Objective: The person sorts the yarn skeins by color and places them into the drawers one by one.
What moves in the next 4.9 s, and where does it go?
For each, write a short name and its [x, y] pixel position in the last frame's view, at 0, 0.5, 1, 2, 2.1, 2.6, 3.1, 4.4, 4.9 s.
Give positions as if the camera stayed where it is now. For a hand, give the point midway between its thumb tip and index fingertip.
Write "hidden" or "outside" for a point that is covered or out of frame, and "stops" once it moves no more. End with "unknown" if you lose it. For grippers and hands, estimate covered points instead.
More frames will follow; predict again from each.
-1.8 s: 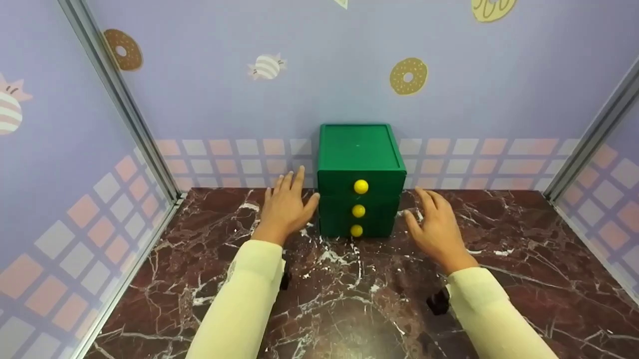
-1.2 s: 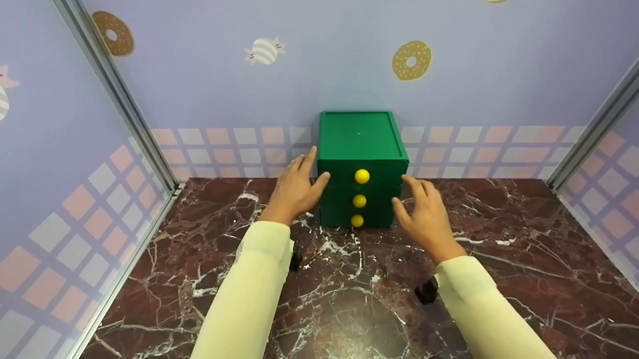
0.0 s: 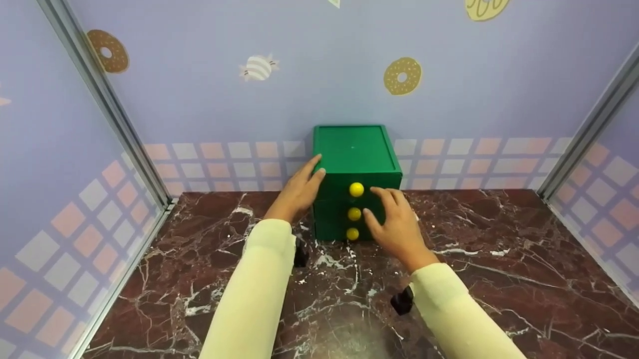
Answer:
green drawer with yellow knob: [356, 186] [356, 186] [356, 186] [356, 186] [356, 186] [356, 187] [356, 188] [357, 197] [358, 202]
right hand: [364, 194] [359, 193] [356, 190] [351, 186] [350, 186] [345, 185] [346, 187] [348, 198] [348, 203]

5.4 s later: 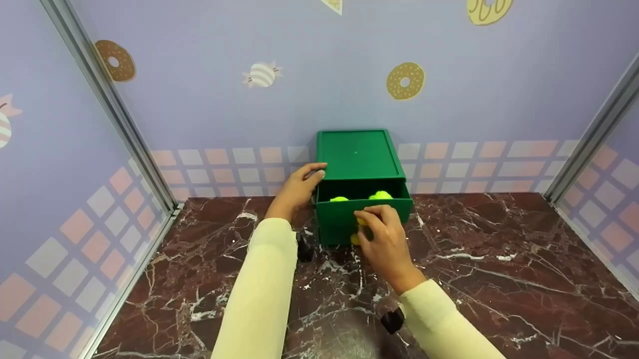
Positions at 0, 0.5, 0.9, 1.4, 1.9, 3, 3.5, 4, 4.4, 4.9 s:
green drawer with yellow knob: [362, 215] [363, 221] [364, 226] stops
right hand: [354, 215] [354, 222] [354, 228] [354, 231] [357, 229] [365, 209] [370, 203] [371, 199] stops

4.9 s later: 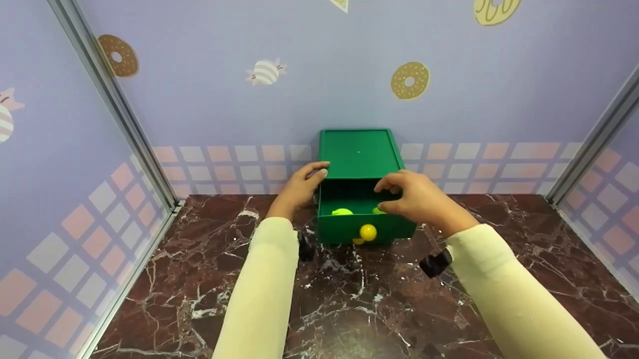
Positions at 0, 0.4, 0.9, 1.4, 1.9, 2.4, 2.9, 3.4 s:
lime green yarn skein: [381, 210] [381, 210] [381, 210] [384, 210] [387, 210] [387, 203] [389, 196] [395, 187]
right hand: [372, 195] [368, 198] [368, 201] [371, 214] [371, 204] [371, 196] [374, 189] [380, 179]

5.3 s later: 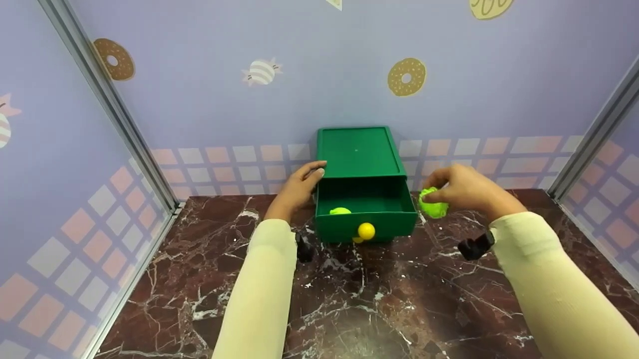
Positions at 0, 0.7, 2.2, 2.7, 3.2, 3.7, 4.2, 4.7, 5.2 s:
lime green yarn skein: [432, 202] [436, 223] [432, 254] stops
right hand: [418, 193] [423, 212] [420, 245] [419, 248] [419, 252] [420, 253] [420, 251] [425, 243] [427, 236]

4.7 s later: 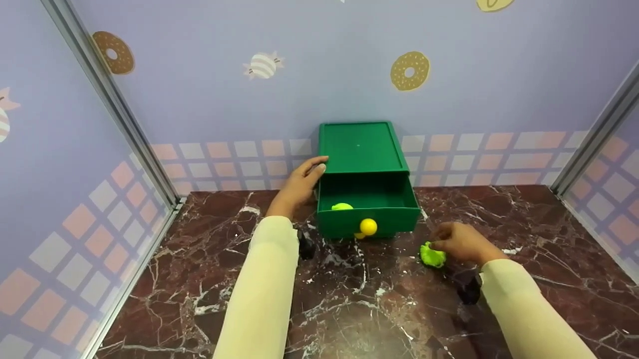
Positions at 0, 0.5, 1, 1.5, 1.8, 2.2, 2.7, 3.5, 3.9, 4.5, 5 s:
right hand: [427, 238] [429, 231] [431, 227] [429, 226] [427, 225] [425, 222] [422, 219] [421, 213] [421, 211] [418, 206] [416, 202]

